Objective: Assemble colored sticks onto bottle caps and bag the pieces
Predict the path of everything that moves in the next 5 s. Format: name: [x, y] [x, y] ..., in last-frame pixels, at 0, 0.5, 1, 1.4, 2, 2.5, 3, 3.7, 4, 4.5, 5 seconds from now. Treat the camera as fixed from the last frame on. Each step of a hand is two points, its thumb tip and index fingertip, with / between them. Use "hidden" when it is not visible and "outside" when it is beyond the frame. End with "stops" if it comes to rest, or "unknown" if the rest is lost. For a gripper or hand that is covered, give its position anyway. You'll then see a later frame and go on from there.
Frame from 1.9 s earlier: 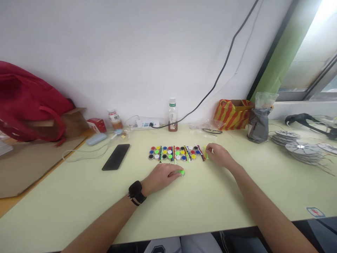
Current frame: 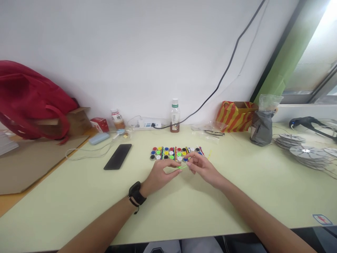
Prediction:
green bottle cap: [180, 168] [181, 175] [181, 165] [181, 165] [182, 168] [201, 148] hidden hidden hidden hidden [223, 155]
green plastic stick: [184, 167] [185, 173] [184, 172] [182, 170] [182, 173] [200, 150] hidden hidden hidden hidden hidden
left hand: [181, 172]/[181, 167] [182, 178]/[182, 176] [181, 169]/[180, 165] [180, 169]/[179, 164] [182, 171]/[181, 167] [182, 172]/[183, 169] [184, 178]/[184, 178] stops
right hand: [186, 163]/[185, 161] [186, 164]/[184, 162] [190, 161]/[187, 152] [190, 161]/[202, 178] [184, 170]/[182, 168] [203, 151]/[202, 151] [224, 154]/[222, 153] [214, 149]/[212, 150] [210, 150]/[209, 151] [207, 155]/[204, 156] [205, 157]/[201, 157]

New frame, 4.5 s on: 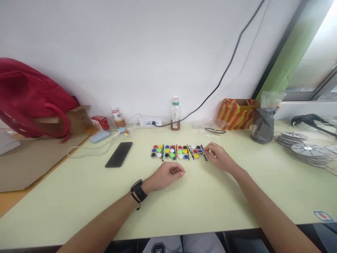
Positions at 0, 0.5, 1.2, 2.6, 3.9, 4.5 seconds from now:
yellow bottle cap: [196, 156] [196, 156] [196, 156] [196, 156] [181, 168] [181, 166]
yellow plastic stick: [212, 153] [210, 154] [210, 155] [211, 155] [182, 171] [186, 165]
left hand: [186, 175]/[185, 176] [185, 175]/[185, 177] [186, 176]/[185, 177] [185, 176]/[185, 177] [185, 183]/[186, 167] [184, 170]/[184, 166]
right hand: [208, 153]/[205, 154] [206, 155]/[202, 155] [206, 156]/[202, 156] [209, 156]/[205, 157] [191, 166]/[189, 166] [186, 171]/[184, 168]

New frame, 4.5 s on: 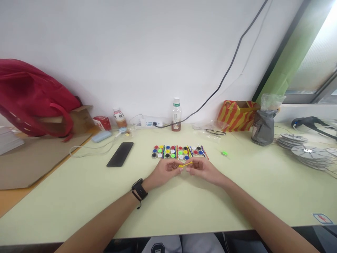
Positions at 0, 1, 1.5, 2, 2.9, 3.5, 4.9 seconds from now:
right hand: [186, 171]/[185, 168] [186, 170]/[186, 173] [186, 170]/[186, 171] [188, 164]/[187, 165] [188, 164]/[191, 170] [185, 167]/[186, 169] [208, 156]/[210, 160]

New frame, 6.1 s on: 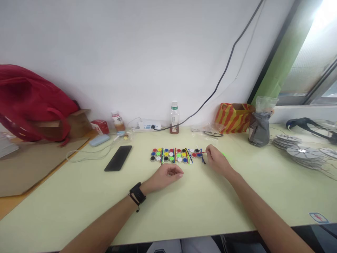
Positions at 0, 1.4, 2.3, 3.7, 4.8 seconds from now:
red bottle cap: [194, 155] [170, 171] [173, 171] hidden hidden
red plastic stick: [205, 153] [191, 174] [178, 173] [179, 178] [184, 168]
left hand: [184, 176]/[183, 176] [184, 179]/[173, 177] [189, 188]/[176, 179] unknown
right hand: [209, 153]/[208, 154] [192, 166]/[199, 167] [179, 179]/[177, 175] [181, 178]/[176, 183] [188, 169]/[183, 166]

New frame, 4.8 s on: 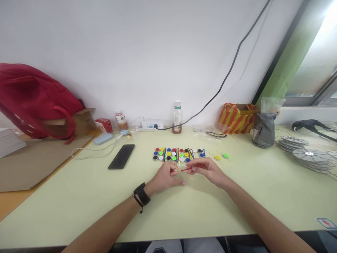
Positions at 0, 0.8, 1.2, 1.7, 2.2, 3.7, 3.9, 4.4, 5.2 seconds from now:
red plastic stick: [187, 169] [189, 166] [189, 166] [188, 168] [187, 168] [187, 169] [188, 174] [186, 167] [199, 157]
left hand: [186, 185]/[169, 175] [181, 170]/[183, 173] [187, 173]/[188, 167] [189, 177]/[189, 163] [186, 171]/[188, 167] [184, 171]/[183, 166] [185, 173]/[184, 167] [184, 167]/[183, 163] [184, 167]/[185, 161]
right hand: [191, 170]/[187, 167] [193, 162]/[189, 163] [192, 168]/[189, 166] [190, 170]/[190, 168] [189, 168]/[189, 169] [188, 166]/[189, 170] [188, 167]/[187, 170] [190, 169]/[190, 173] [198, 156]/[197, 158]

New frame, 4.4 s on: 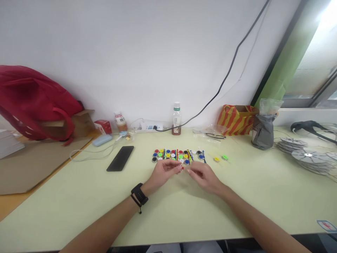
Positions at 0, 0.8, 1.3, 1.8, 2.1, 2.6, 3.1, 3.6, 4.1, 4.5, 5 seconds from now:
red bottle cap: [182, 167] hidden hidden hidden hidden hidden hidden hidden hidden [215, 158] [215, 158]
red plastic stick: [185, 169] [199, 159] [209, 158] [211, 156] hidden hidden hidden hidden hidden [216, 158] [216, 158]
blue bottle cap: [201, 157] [201, 157] [201, 157] [201, 157] [201, 157] [201, 157] [201, 157] [201, 156] [198, 158] [189, 162] [184, 167]
blue plastic stick: [204, 157] [204, 157] [204, 157] [204, 157] [205, 157] [208, 155] [208, 151] [206, 157] [205, 158] [196, 161] [195, 161]
left hand: [183, 169]/[182, 165] [183, 169]/[184, 163] [184, 170]/[183, 171] [184, 177]/[164, 174] [176, 161]/[164, 173] [172, 158]/[167, 172] [176, 165]/[191, 176] [179, 175]/[180, 197] [176, 163]/[187, 175] [181, 165]/[181, 179] [185, 169]/[185, 165]
right hand: [189, 171]/[189, 175] [197, 158]/[197, 160] [215, 163]/[216, 167] [212, 157]/[209, 157] [207, 157]/[203, 158] [209, 154]/[206, 156] [209, 153]/[206, 154] [204, 159]/[200, 158] [200, 160]/[198, 159] [192, 165]/[191, 164] [191, 166]/[185, 165]

